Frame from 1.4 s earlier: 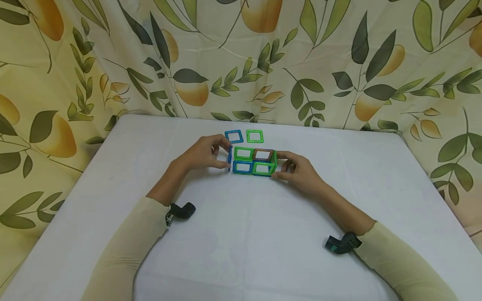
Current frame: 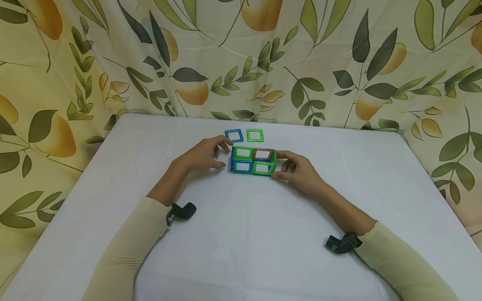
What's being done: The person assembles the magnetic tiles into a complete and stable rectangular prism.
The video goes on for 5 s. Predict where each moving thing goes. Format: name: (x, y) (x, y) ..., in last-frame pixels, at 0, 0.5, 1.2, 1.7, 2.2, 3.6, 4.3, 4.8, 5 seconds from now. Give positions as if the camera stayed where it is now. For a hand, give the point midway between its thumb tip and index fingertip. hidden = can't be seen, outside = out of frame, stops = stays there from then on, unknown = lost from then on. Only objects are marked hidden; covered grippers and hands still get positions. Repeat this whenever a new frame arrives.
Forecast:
blue square magnetic tile: (234, 135) (234, 135) (234, 135) (234, 136) (233, 135) (243, 150) stops
left hand: (238, 155) (234, 140) (239, 136) (243, 135) (242, 136) (251, 150) (252, 154) stops

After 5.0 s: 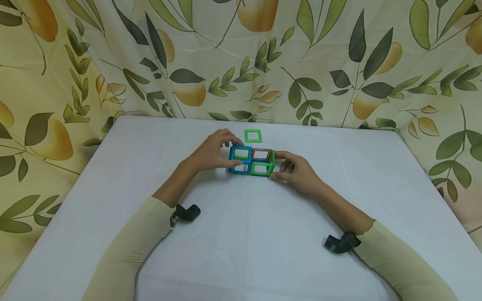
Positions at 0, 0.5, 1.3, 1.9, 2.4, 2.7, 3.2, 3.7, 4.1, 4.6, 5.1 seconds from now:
green square magnetic tile: (253, 135) (253, 135) (253, 135) (253, 135) (253, 136) (253, 135) (250, 134) (251, 130) (253, 131) (260, 137) (263, 147)
left hand: (250, 155) (250, 152) (245, 131) (254, 135) (259, 137) (259, 136) (257, 134) (257, 132) (258, 132) (265, 140) (269, 149)

